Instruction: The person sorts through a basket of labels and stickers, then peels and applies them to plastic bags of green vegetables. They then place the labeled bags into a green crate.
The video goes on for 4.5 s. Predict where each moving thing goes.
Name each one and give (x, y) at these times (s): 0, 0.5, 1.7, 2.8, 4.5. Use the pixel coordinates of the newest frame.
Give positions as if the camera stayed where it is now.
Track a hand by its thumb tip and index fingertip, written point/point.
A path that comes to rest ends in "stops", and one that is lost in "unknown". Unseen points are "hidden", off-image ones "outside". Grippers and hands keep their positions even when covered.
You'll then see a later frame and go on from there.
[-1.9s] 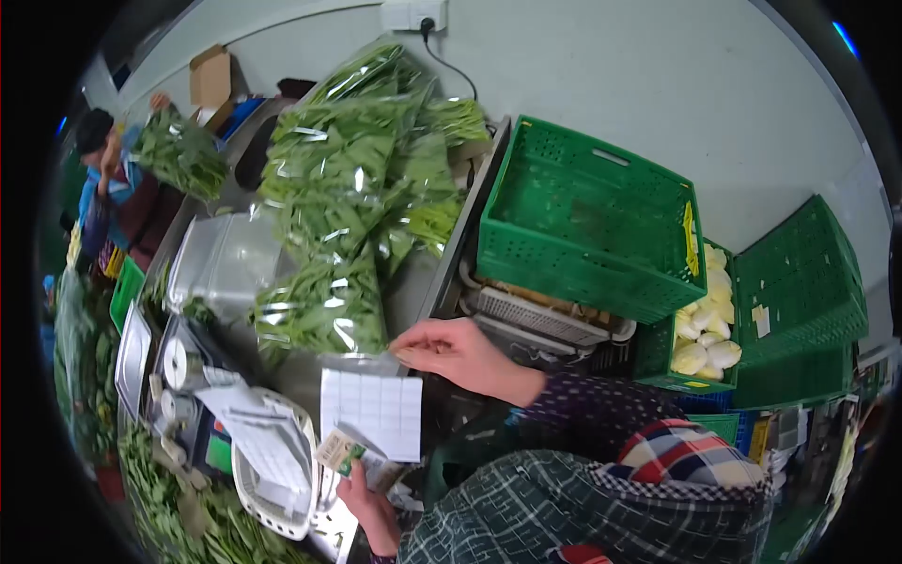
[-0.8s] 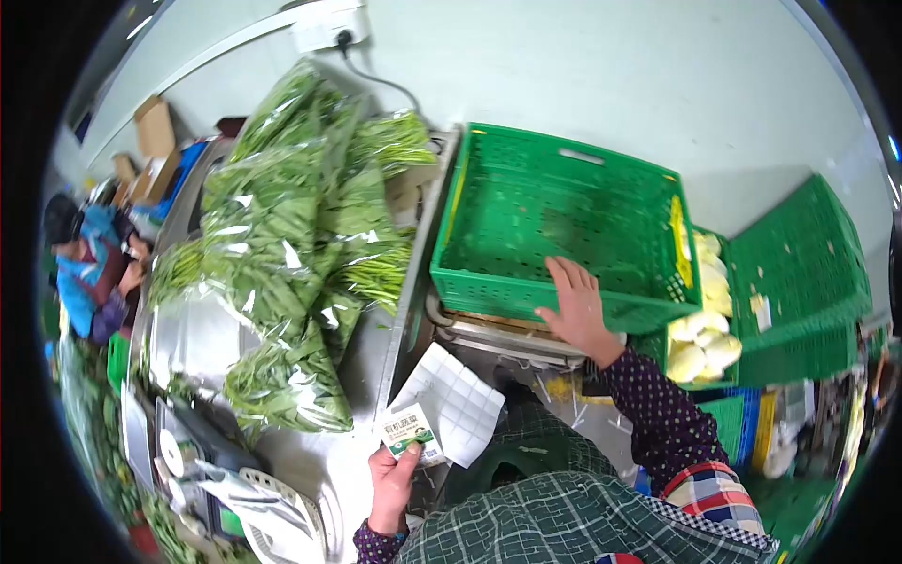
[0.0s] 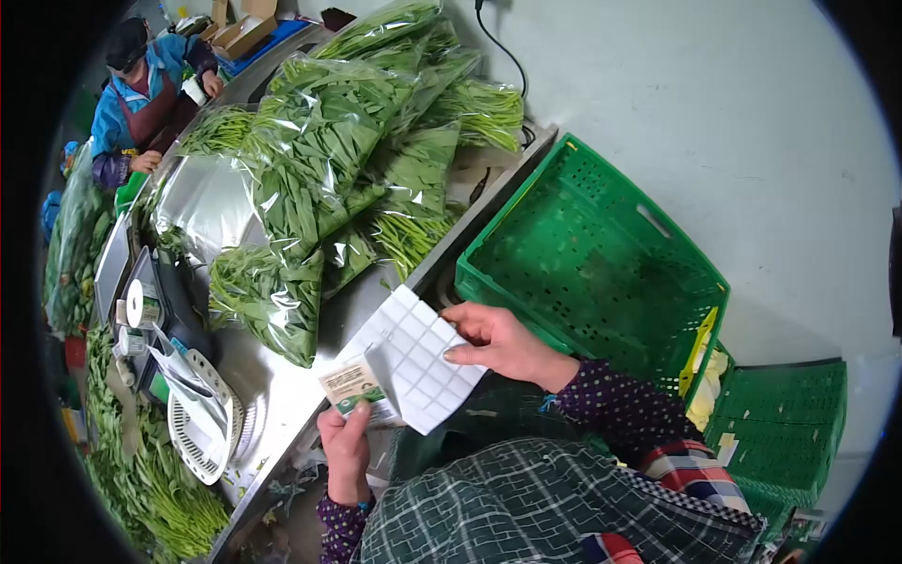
green plastic crate: (592, 268) (559, 304) (440, 525) (389, 425) (403, 417)
sheet of small green stickers: (419, 360) (281, 441) outside (444, 558) hidden
strip of vegetable labels: (355, 389) (249, 467) outside outside hidden
left hand: (366, 402)/(370, 383) (251, 473)/(252, 463) outside outside unknown
right hand: (462, 361)/(444, 322) (557, 352)/(569, 350) outside (421, 469)/(415, 462) unknown

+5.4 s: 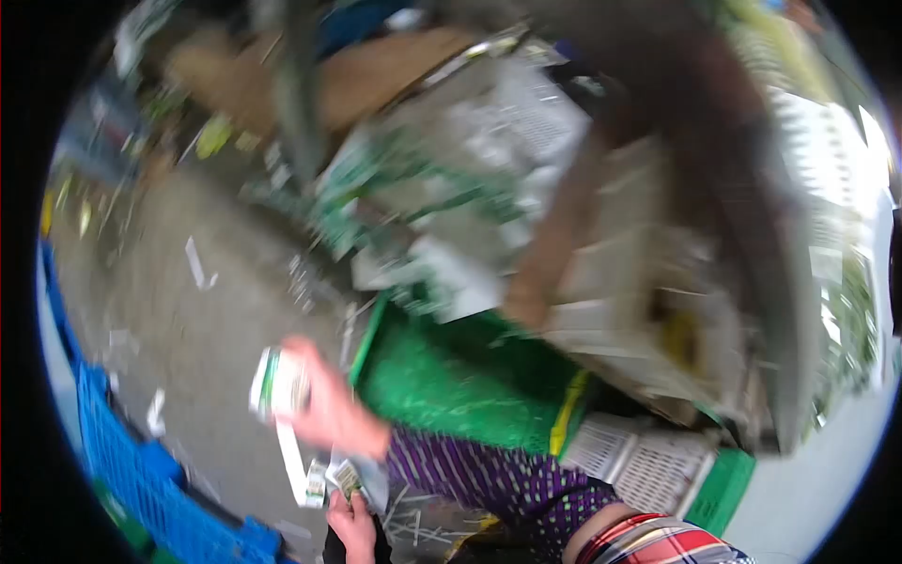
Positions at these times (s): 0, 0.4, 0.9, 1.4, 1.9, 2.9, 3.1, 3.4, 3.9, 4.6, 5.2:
sheet of small green stickers: (364, 477) outside hidden hidden hidden hidden hidden hidden hidden hidden hidden
strip of vegetable labels: (342, 479) outside hidden hidden hidden hidden hidden hidden hidden hidden hidden
small roll of vegetable labels: (279, 384) (850, 333) (812, 334) stops
left hand: (359, 499)/(356, 491) outside unknown
right hand: (280, 414)/(289, 344) (881, 332)/(864, 298) unknown

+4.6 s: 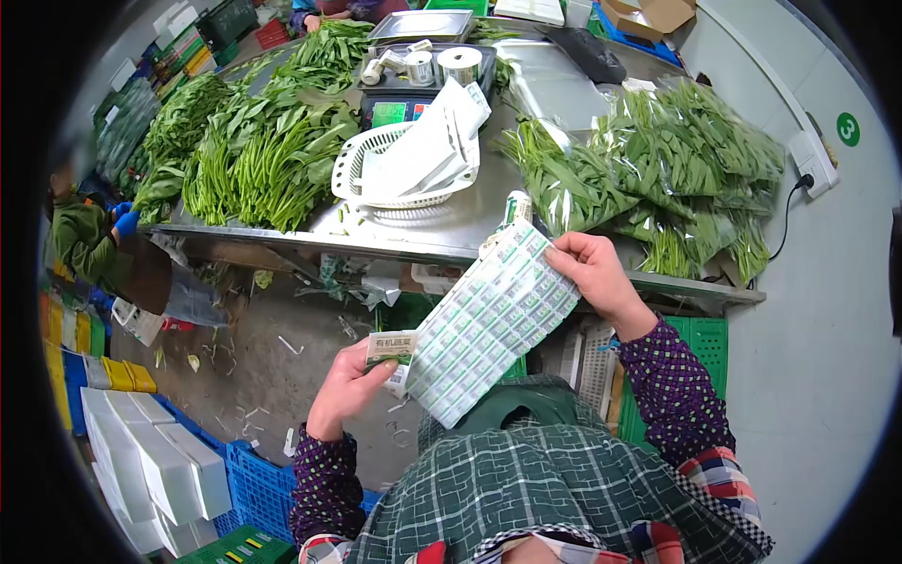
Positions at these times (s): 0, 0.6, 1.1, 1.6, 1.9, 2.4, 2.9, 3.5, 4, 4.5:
collapsible green plastic crate: (698, 360) (698, 360) (698, 360) (698, 360) (698, 360) (698, 360) (698, 360) (696, 392) (710, 387) (707, 382)
sheet of small green stickers: (486, 324) (508, 301) (508, 317) (510, 329) (513, 358) (491, 334) (473, 327) (631, 355) (679, 345) (654, 327)
strip of vegetable labels: (392, 352) (422, 296) (409, 309) (375, 323) (461, 332) (461, 325) (426, 314) (622, 321) (665, 319) (623, 313)
left hand: (393, 366)/(406, 343) (434, 308)/(444, 292) (418, 322)/(428, 306) (386, 332)/(390, 315) (454, 346)/(464, 331) (450, 341)/(462, 324) (435, 326)/(441, 317) (623, 335)/(622, 331) (668, 333)/(666, 327) (633, 325)/(634, 313)
right hand: (547, 253)/(540, 260) (528, 284)/(520, 236) (520, 302)/(507, 271) (535, 317)/(524, 294) (501, 343)/(479, 319) (496, 325)/(478, 299) (585, 246)/(594, 240) (686, 403)/(693, 409) (760, 394)/(765, 395) (688, 406)/(681, 415)

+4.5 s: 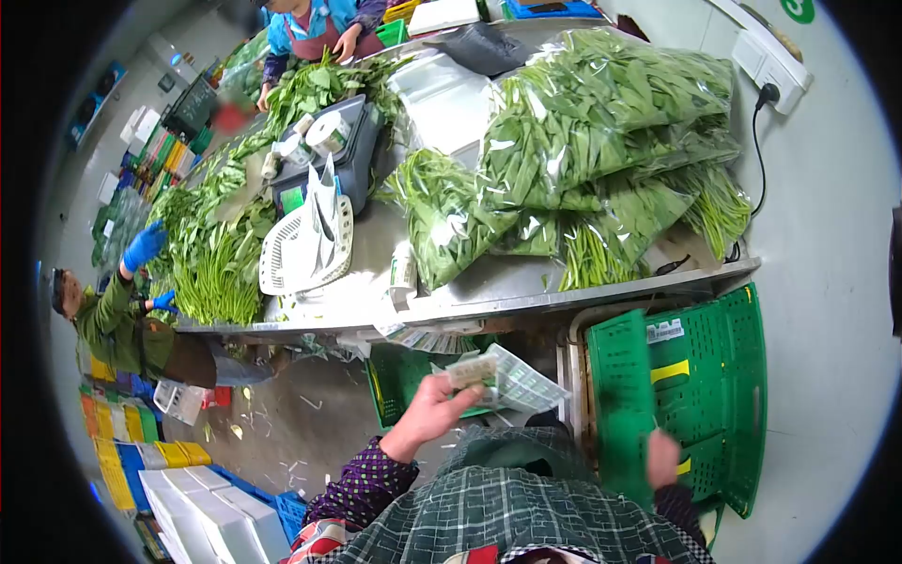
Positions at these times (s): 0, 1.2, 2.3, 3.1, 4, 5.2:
collapsible green plastic crate: (676, 402) (682, 409) (470, 314) stops
sheet of small green stickers: (521, 384) (508, 397) (393, 364) (176, 555) (293, 282) (306, 384)
strip of vegetable labels: (471, 375) (453, 396) (319, 384) (305, 520) (239, 289) (255, 355)
small roll of vegetable labels: (403, 271) (403, 271) (403, 271) (400, 276) (285, 221) (343, 305)
left hand: (483, 388)/(492, 371) (458, 412)/(468, 388) (330, 397)/(330, 376) outside (245, 304)/(255, 269) (263, 376)/(283, 382)
right hand: (655, 432)/(650, 440) (673, 424)/(664, 434) (547, 368)/(539, 338) (406, 276)/(396, 256) (295, 240)/(271, 207) (326, 299)/(332, 297)

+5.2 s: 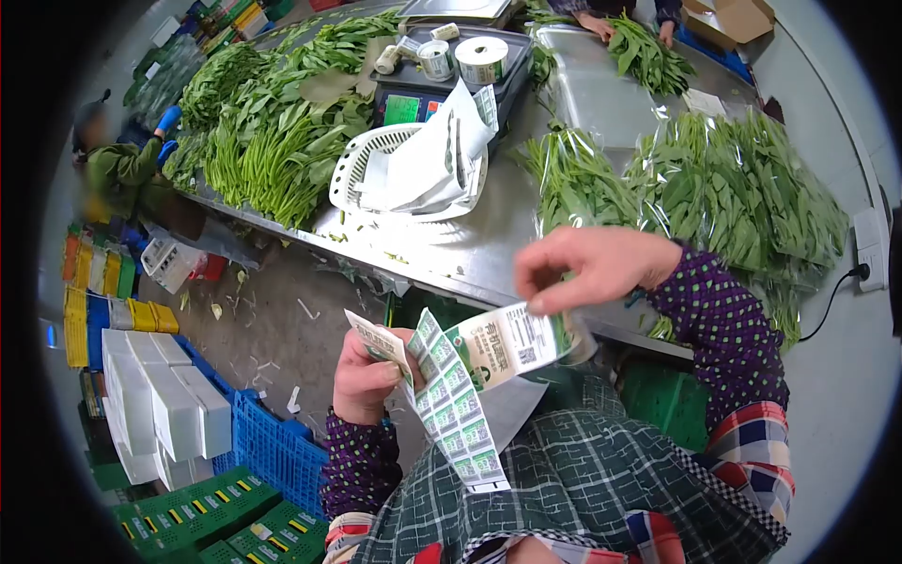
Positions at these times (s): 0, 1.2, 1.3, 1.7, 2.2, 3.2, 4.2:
sheet of small green stickers: (454, 402) (452, 357) (458, 337) (464, 275) (449, 277) (365, 339) (485, 411)
strip of vegetable labels: (381, 345) (362, 270) (372, 255) (366, 200) (368, 262) (287, 326) (445, 334)
small roll of vegetable labels: (567, 338) (477, 309) (474, 292) (474, 224) (563, 65) (582, 96) (582, 96)
left hand: (389, 379)/(404, 383) (371, 310)/(396, 321) (381, 293)/(402, 308) (382, 232)/(395, 233) (379, 286)/(383, 257) (293, 347)/(299, 316) (447, 401)/(458, 390)
right hand: (535, 316)/(529, 307) (520, 347)/(469, 254) (514, 350)/(469, 247) (494, 277)/(456, 209) (559, 61)/(594, 53) (369, 386)/(342, 337) (454, 297)/(456, 284)

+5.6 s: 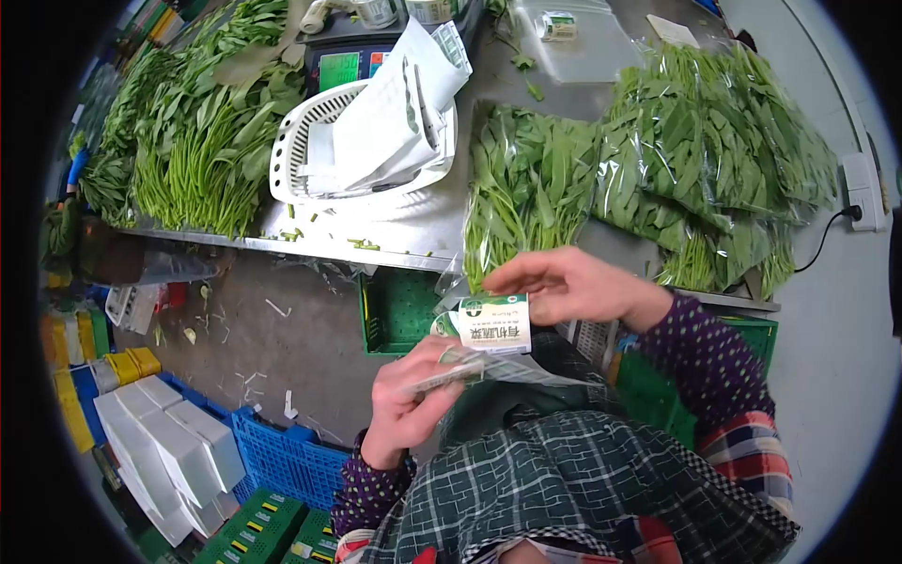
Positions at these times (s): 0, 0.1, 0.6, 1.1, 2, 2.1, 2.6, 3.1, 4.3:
sheet of small green stickers: (514, 371) (522, 368) (399, 365) (324, 419) (404, 438) (419, 436) (476, 451) (508, 406) (438, 391)
strip of vegetable labels: (490, 324) (497, 322) (332, 388) (259, 453) (340, 452) (360, 420) (434, 421) (451, 403) (362, 383)
single vegetable label: hidden hidden hidden hidden (318, 427) (338, 396) (432, 421) hidden (499, 267)
left hand: (456, 383)/(468, 367) (463, 383)/(477, 368) (344, 387)/(345, 375) (278, 443)/(272, 424) (357, 454)/(363, 436) (372, 446)/(376, 428) (446, 441)/(451, 429) (453, 425)/(460, 405) (360, 387)/(369, 374)
right hand: (524, 318)/(489, 281) (512, 322)/(489, 280) (557, 313)/(563, 242) (507, 408)/(536, 303) (309, 421)/(306, 399) (334, 407)/(325, 388) (457, 441)/(448, 431) (654, 139)/(658, 133) (457, 388)/(465, 362)

